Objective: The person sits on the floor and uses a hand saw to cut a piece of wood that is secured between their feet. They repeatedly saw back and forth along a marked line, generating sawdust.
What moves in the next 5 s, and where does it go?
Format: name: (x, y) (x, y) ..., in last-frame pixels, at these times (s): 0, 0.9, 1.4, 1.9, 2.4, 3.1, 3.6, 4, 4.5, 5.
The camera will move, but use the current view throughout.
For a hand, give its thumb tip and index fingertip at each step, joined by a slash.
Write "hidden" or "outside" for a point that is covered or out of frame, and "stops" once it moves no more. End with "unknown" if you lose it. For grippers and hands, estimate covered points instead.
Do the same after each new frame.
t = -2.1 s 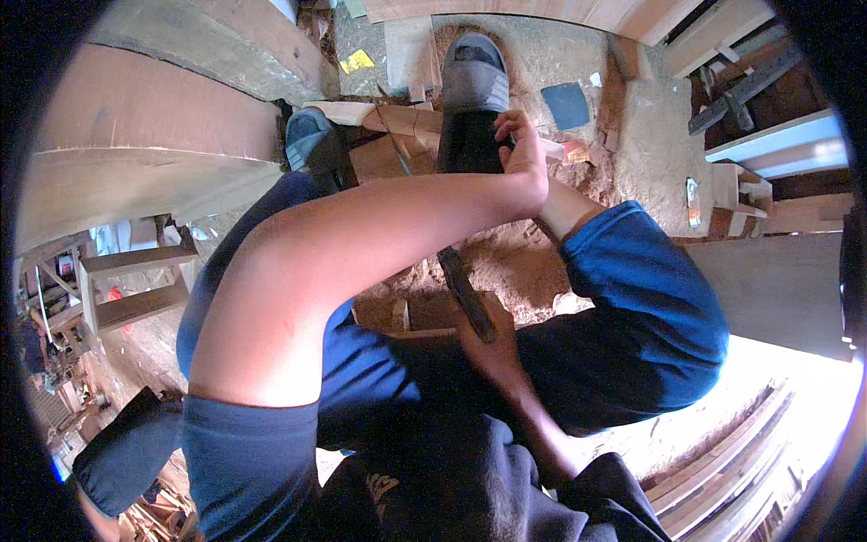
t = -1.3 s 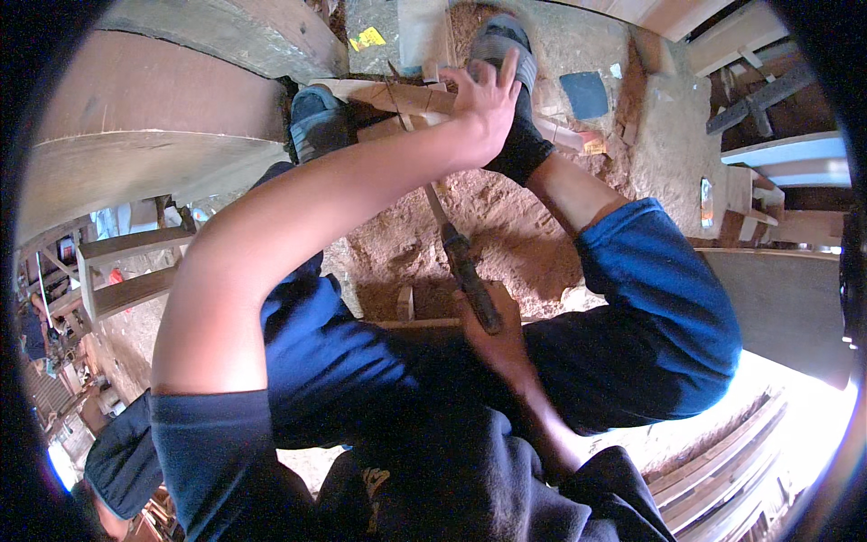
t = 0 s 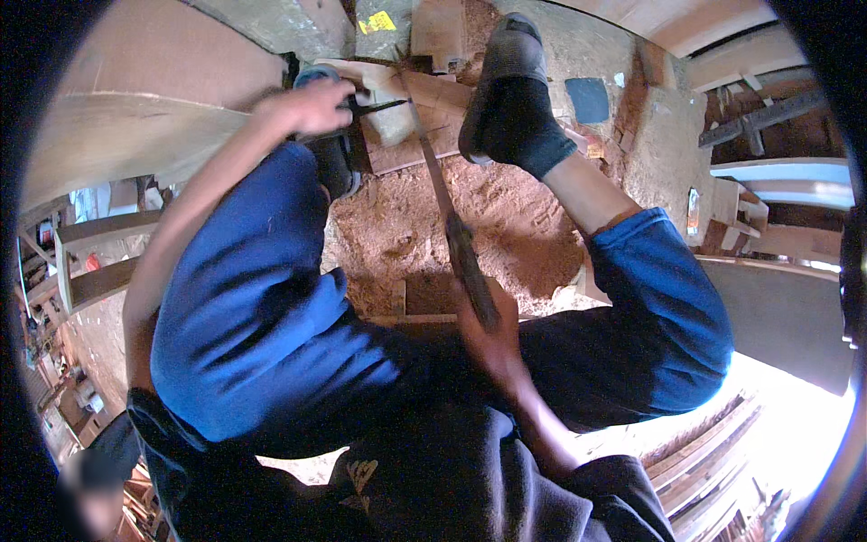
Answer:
hand saw with dark handle: (446, 206) (447, 181) (440, 200) (453, 234) (444, 218) (451, 231) (465, 231) (459, 217) (454, 194) (455, 195)
long curved wood piece with saw cuts: (447, 95) (447, 95) (447, 95) (447, 95) (447, 95) (447, 95) (470, 99) (477, 95) (479, 90) (478, 88)
left hand: (347, 118)/(348, 93) (342, 180)/(342, 138) unknown
right hand: (459, 288)/(463, 297) (454, 261)/(458, 273) (454, 283)/(457, 289) (465, 314)/(471, 322) (454, 305)/(458, 312) (465, 323)/(467, 311) (476, 316)/(477, 316) (473, 306)/(477, 311) (470, 284)/(473, 292) (465, 275)/(468, 277)

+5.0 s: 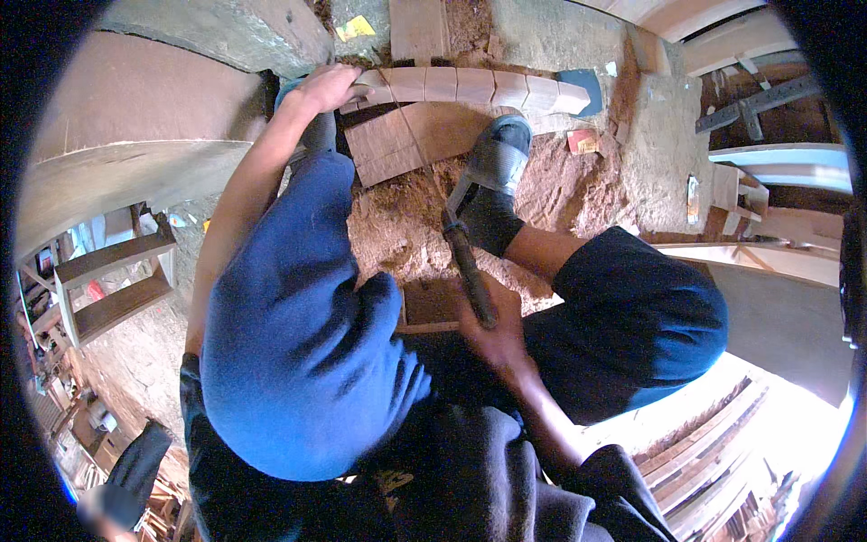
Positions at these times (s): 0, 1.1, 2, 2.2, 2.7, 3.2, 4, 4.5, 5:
hand saw with dark handle: (442, 206) (518, 162) (502, 164) (501, 164) (501, 167) (499, 165) (488, 181) (481, 184) (479, 175)
long curved wood piece with saw cuts: (461, 85) (462, 112) (442, 117) (442, 117) (443, 113) (454, 116) (458, 98) stops
short wooden offcut block: hidden (414, 87) (392, 79) (388, 77) (387, 60) (387, 60) hidden hidden hidden
left hand: (368, 88)/(348, 78) (383, 114)/(383, 96) (340, 86)/(372, 75) (338, 85)/(377, 71) (399, 131)/(376, 98) (412, 114)/(399, 85) (392, 111)/(376, 72) (386, 104)/(384, 68) (339, 90)/(356, 67)
right hand: (458, 288)/(461, 289) (516, 259)/(518, 251) (503, 255)/(506, 265) (501, 255)/(506, 267) (500, 255)/(500, 258) (499, 256)/(500, 264) (487, 264)/(485, 262) stops

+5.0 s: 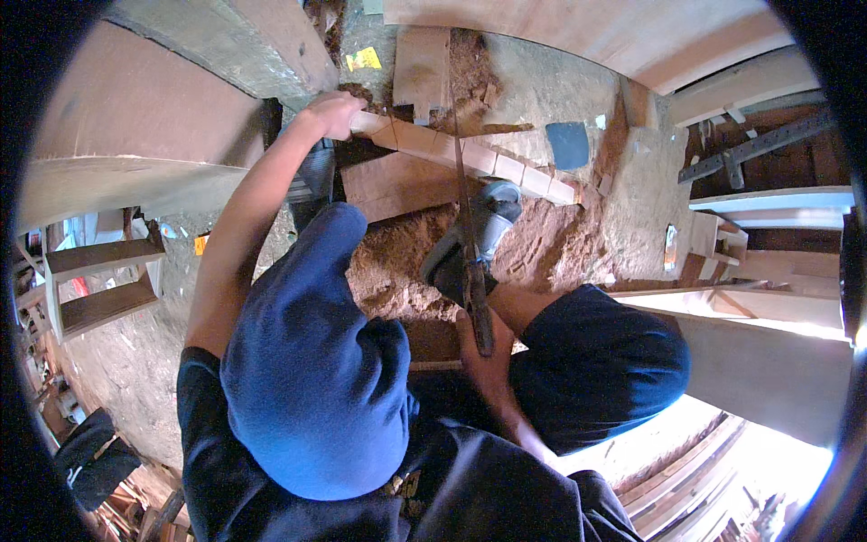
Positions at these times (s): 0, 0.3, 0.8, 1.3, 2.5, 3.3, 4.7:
hand saw with dark handle: (467, 230) (472, 231) (467, 236) (462, 234) (431, 244) stops
left hand: (343, 128)/(362, 107) (352, 132)/(377, 98) (403, 156)/(388, 110) (368, 146)/(366, 102) (327, 196)/(337, 148) stops
right hand: (462, 314)/(466, 318) (464, 314)/(466, 319) (459, 310)/(462, 311) (458, 325)/(460, 325) (439, 322)/(444, 325) (443, 321)/(447, 323) (440, 328)/(445, 331)

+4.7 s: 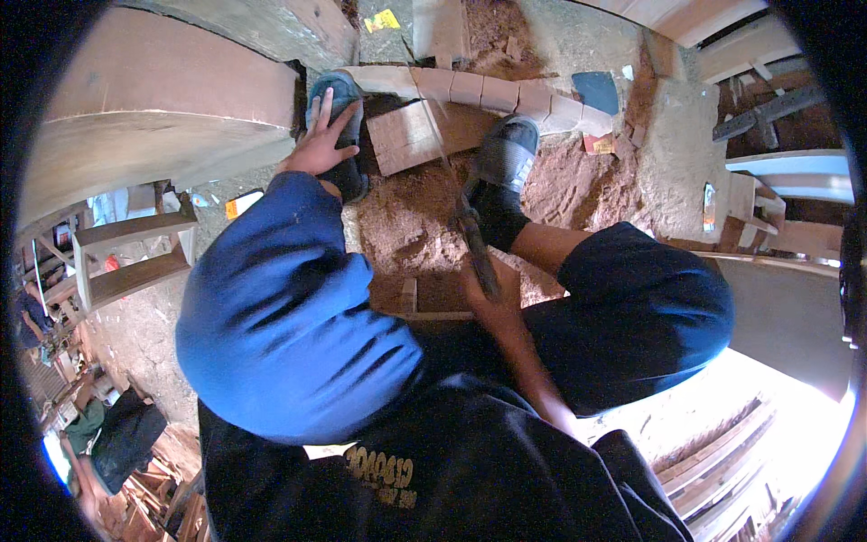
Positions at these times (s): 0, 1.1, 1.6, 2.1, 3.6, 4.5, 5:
hand saw with dark handle: (455, 183) (450, 189) (464, 209) (459, 190) (455, 194) (467, 212) (457, 175)
right hand: (467, 275)/(473, 279) (471, 273)/(475, 270) (479, 283)/(484, 289) (472, 265)/(475, 268) (468, 269)/(473, 274) (489, 286)/(489, 282) (471, 258)/(477, 264)

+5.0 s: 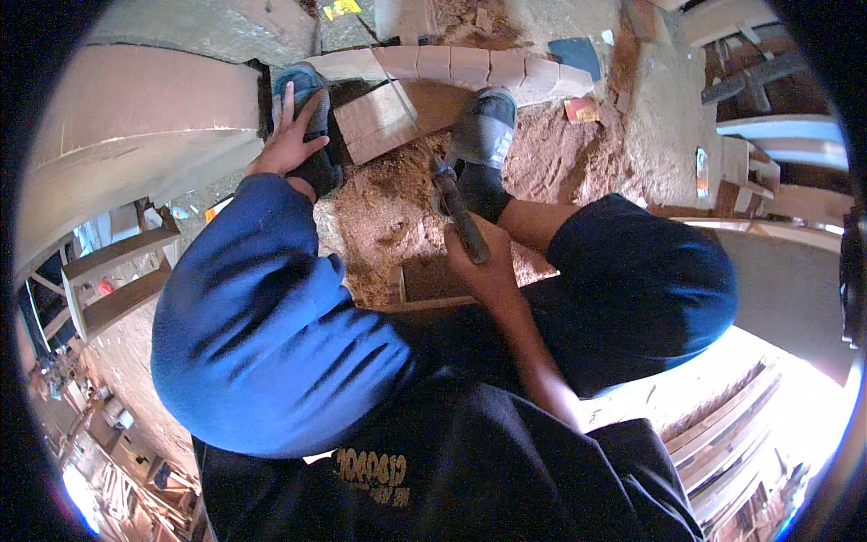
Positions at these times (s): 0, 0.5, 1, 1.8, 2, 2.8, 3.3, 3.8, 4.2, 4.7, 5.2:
hand saw with dark handle: (432, 153) (436, 174) (437, 173) (433, 153) (438, 192) (440, 169) (437, 158) (484, 137) (482, 128) (445, 139) (449, 167)
long curved wood piece with saw cuts: (444, 64) (444, 64) (444, 64) (444, 64) (444, 64) (444, 64) (444, 64) (444, 64) (454, 61) (473, 67) (472, 75)
right hand: (454, 239)/(462, 244) (454, 254)/(463, 256) (453, 252)/(462, 257) (451, 245)/(457, 243) (458, 261)/(466, 262) (459, 247)/(465, 251) (456, 236)/(467, 246) (489, 241)/(500, 246) (499, 255)/(508, 262) (486, 298)/(491, 300) (467, 308)/(474, 311)

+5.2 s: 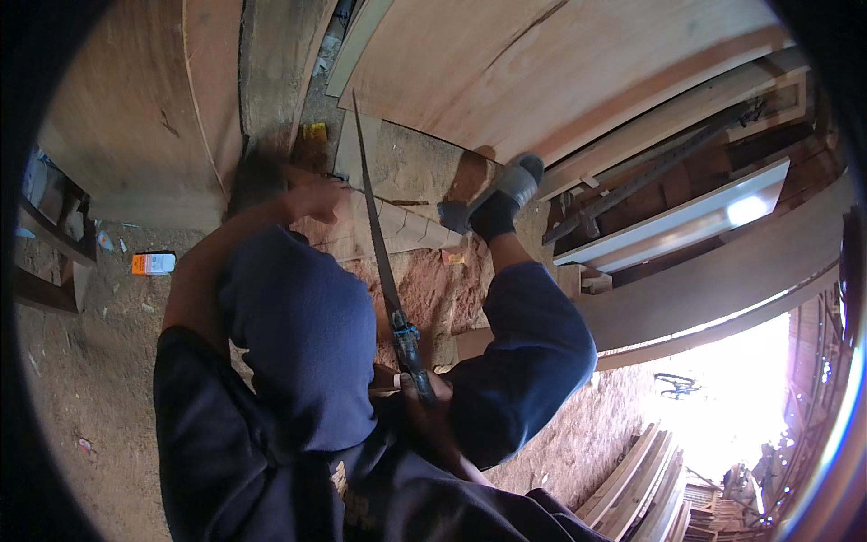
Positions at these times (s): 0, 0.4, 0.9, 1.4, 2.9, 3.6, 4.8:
hand saw with dark handle: (386, 271) (389, 270) (355, 289) (355, 285) (350, 290) (355, 273) (358, 278)
long curved wood piece with saw cuts: (379, 214) (364, 207) (346, 198) stops
left hand: (314, 217)/(335, 187) (311, 204)/(327, 173) (255, 235)/(271, 201) (256, 234)/(270, 202) (249, 233)/(263, 201) (252, 232)/(267, 198) (255, 216)/(231, 191)
right hand: (394, 373)/(396, 378) (402, 360)/(401, 367) (373, 354)/(374, 355) (369, 355)/(371, 356) (365, 371)/(367, 367) (365, 346)/(368, 353) (369, 341)/(372, 345)

